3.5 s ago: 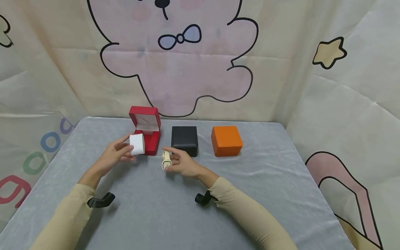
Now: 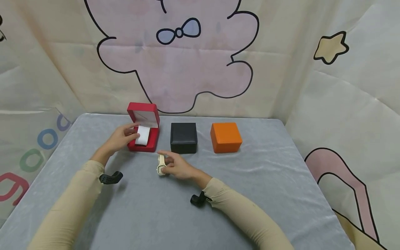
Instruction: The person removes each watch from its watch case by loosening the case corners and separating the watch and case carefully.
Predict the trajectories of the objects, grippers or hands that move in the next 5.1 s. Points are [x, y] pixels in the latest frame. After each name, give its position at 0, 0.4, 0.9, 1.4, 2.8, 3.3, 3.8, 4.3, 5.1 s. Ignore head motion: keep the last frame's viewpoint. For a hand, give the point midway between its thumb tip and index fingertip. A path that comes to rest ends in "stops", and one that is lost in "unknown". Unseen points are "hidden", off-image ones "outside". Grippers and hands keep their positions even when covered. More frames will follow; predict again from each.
right hand: [161, 162] [160, 162] [160, 161] [160, 159] [156, 161] [157, 160] [157, 158] [159, 157] [168, 158]

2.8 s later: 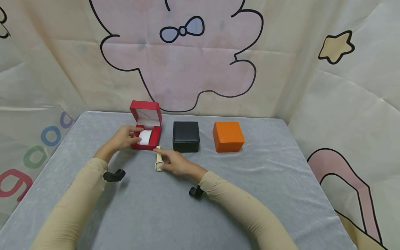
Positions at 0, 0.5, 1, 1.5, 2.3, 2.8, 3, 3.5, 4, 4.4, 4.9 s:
left hand: [144, 134] [144, 134] [143, 134] [142, 132] [145, 132] [152, 135] [157, 135] [166, 136] [173, 134] [175, 130] [181, 127]
right hand: [158, 160] [160, 159] [159, 157] [161, 156] [171, 157] [186, 152] [192, 150] [199, 146] [206, 143] [205, 142] [202, 142]

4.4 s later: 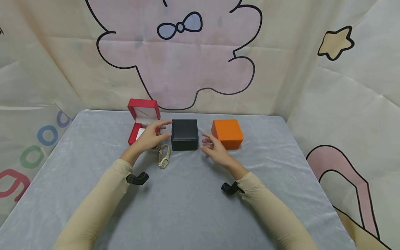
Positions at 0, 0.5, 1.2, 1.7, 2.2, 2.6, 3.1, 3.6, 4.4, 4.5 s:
left hand: [174, 128] [179, 125] [181, 128] [180, 132] [181, 131] [180, 129] [180, 127] [180, 125] [180, 122] [180, 122]
right hand: [204, 140] [201, 140] [199, 140] stops

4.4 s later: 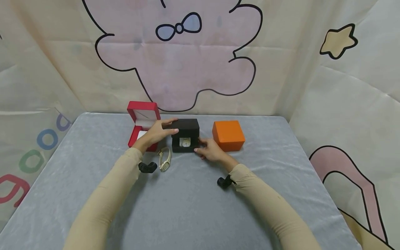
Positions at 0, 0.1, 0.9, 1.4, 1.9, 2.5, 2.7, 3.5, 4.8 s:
left hand: [180, 124] [180, 124] [180, 119] [179, 116] [176, 113] [173, 112] [173, 113] [173, 126] [184, 136]

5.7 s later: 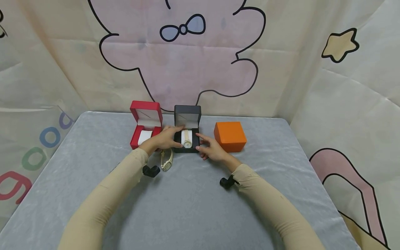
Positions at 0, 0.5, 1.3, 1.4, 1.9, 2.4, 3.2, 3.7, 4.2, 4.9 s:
white watch cushion: [185, 138] [186, 138] [186, 138] [186, 138] [188, 137] [182, 129] [180, 134] [181, 139] [181, 142] [184, 150]
cream watch with round face: [188, 142] [188, 142] [188, 141] [188, 141] [188, 140] [185, 135] [182, 140] [182, 145] [183, 149] [185, 155]
left hand: [186, 136] [188, 137] [189, 137] [190, 137] [190, 136] [184, 127] [180, 131] [180, 136] [180, 140] [183, 147]

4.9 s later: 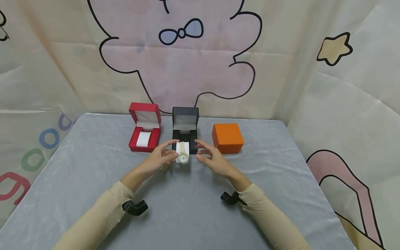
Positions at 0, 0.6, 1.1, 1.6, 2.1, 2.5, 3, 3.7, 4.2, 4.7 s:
white watch cushion: [182, 151] [185, 155] [187, 157] [186, 157] [186, 158] [185, 160] [184, 161] [182, 156] [182, 158] [183, 159]
cream watch with round face: [183, 156] [187, 160] [189, 161] [189, 161] [191, 162] [192, 162] [194, 162] [191, 156] stops
left hand: [181, 148] [185, 152] [186, 153] [187, 154] [187, 155] [186, 156] [184, 156] [182, 151] [182, 154] [182, 155]
right hand: [197, 148] [189, 156] [186, 159] [186, 157] [187, 158] [188, 159] [186, 159] [186, 154] [189, 158] [190, 153]

